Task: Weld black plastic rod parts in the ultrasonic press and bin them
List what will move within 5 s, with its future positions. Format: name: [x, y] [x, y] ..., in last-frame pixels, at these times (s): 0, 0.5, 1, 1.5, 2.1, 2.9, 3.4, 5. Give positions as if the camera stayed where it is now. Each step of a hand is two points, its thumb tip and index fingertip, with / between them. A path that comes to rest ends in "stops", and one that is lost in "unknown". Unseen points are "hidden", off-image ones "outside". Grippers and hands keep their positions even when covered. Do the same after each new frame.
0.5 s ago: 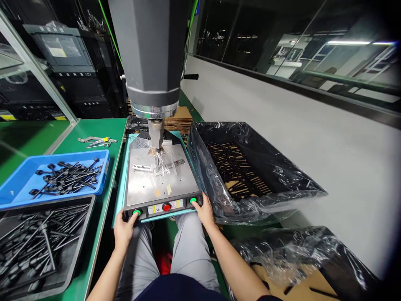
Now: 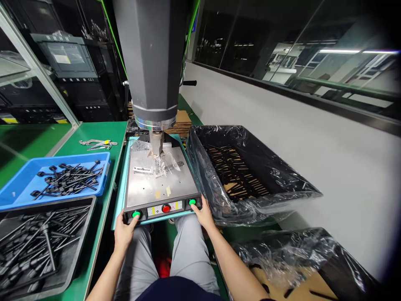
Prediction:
black plastic rod: [158, 160] [158, 160] [158, 160] [159, 154] [170, 188] [115, 194] hidden hidden
left hand: [138, 215]/[128, 208] [168, 209]/[166, 195] [168, 190]/[155, 170] [160, 177]/[150, 158] [160, 190]/[150, 173] [131, 196]/[131, 195] [127, 194]/[125, 192] outside
right hand: [193, 204]/[199, 193] [194, 204]/[197, 194] [165, 197]/[162, 194] [157, 153]/[155, 148] [164, 191]/[170, 183] [157, 205]/[159, 190] [209, 182]/[208, 180] unknown

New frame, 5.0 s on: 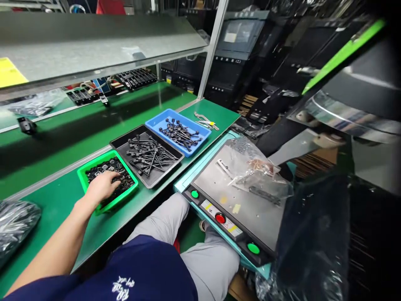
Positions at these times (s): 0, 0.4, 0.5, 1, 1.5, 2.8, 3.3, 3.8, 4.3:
black plastic rod: hidden hidden hidden [207, 212] [217, 222] [250, 240] [267, 203] [283, 167] [278, 166]
small black plastic cap: hidden hidden hidden [204, 194] [213, 204] [245, 214] [261, 188] [277, 162] [273, 162]
left hand: [123, 182]/[124, 178] [122, 182]/[122, 182] [123, 176]/[122, 176] [202, 195]/[202, 188] [208, 204]/[212, 197] [245, 203]/[247, 185] [257, 176]/[259, 162] [251, 175]/[252, 161] [248, 174]/[248, 161]

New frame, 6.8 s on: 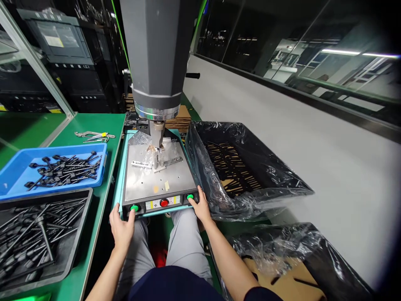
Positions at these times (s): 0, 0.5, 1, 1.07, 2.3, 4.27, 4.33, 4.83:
black plastic rod: [158, 155] [158, 155] [158, 155] [158, 155] [162, 188] hidden hidden hidden
left hand: [133, 209]/[119, 201] [159, 203]/[154, 187] [164, 181]/[152, 161] [163, 180]/[152, 161] [156, 178]/[151, 166] unknown
right hand: [190, 198]/[197, 186] [191, 197]/[197, 186] [172, 193]/[169, 188] [165, 192]/[161, 188] [158, 188]/[161, 181] unknown

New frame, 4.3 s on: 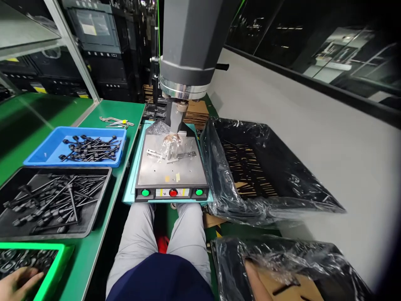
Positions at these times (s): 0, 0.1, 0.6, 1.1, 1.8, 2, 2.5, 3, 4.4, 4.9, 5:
black plastic rod: hidden hidden [269, 289] [246, 242] [172, 205] [173, 205] [174, 206] [189, 217] [173, 141] stops
small black plastic cap: hidden hidden hidden [112, 215] [165, 191] [166, 191] [167, 193] [179, 192] [172, 136] stops

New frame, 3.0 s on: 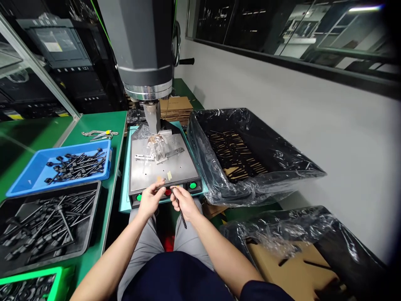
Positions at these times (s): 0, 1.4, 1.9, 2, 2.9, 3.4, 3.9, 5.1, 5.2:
clear plastic film: [155, 145] [149, 142] [152, 145] [152, 145] [156, 146] [156, 146] [156, 146] [148, 140] [147, 139]
black plastic rod: [180, 212] [156, 142] [158, 144] [158, 144] [157, 147] [157, 147] [157, 147] [158, 143] [158, 142]
small black plastic cap: [170, 191] [156, 138] [159, 139] [158, 139] [159, 139] hidden hidden [159, 139] [158, 139]
left hand: [165, 188]/[166, 182] [154, 155]/[150, 146] [154, 155]/[151, 147] [154, 156]/[151, 148] [138, 195]/[130, 190] [138, 196]/[130, 193] [152, 190]/[144, 178] [156, 154]/[149, 142] [155, 153]/[148, 141]
right hand: [173, 188]/[170, 189] [153, 139]/[155, 135] [157, 138]/[157, 135] [161, 140]/[162, 136] [194, 184]/[200, 176] [195, 186]/[201, 176] [195, 186]/[201, 176] [158, 145]/[159, 137] [157, 141]/[156, 135]

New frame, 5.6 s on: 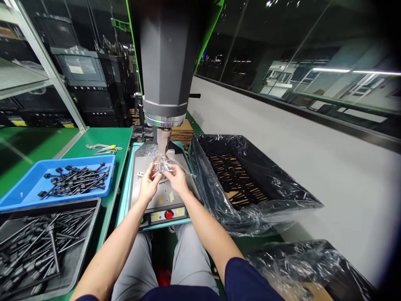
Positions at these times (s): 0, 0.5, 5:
black plastic rod: [170, 171] [170, 200] hidden
small black plastic cap: [169, 169] [173, 190] hidden
left hand: [161, 174]/[155, 162] [168, 212]/[170, 205] unknown
right hand: [165, 172]/[166, 168] [169, 198]/[172, 191] [258, 167]/[249, 172]

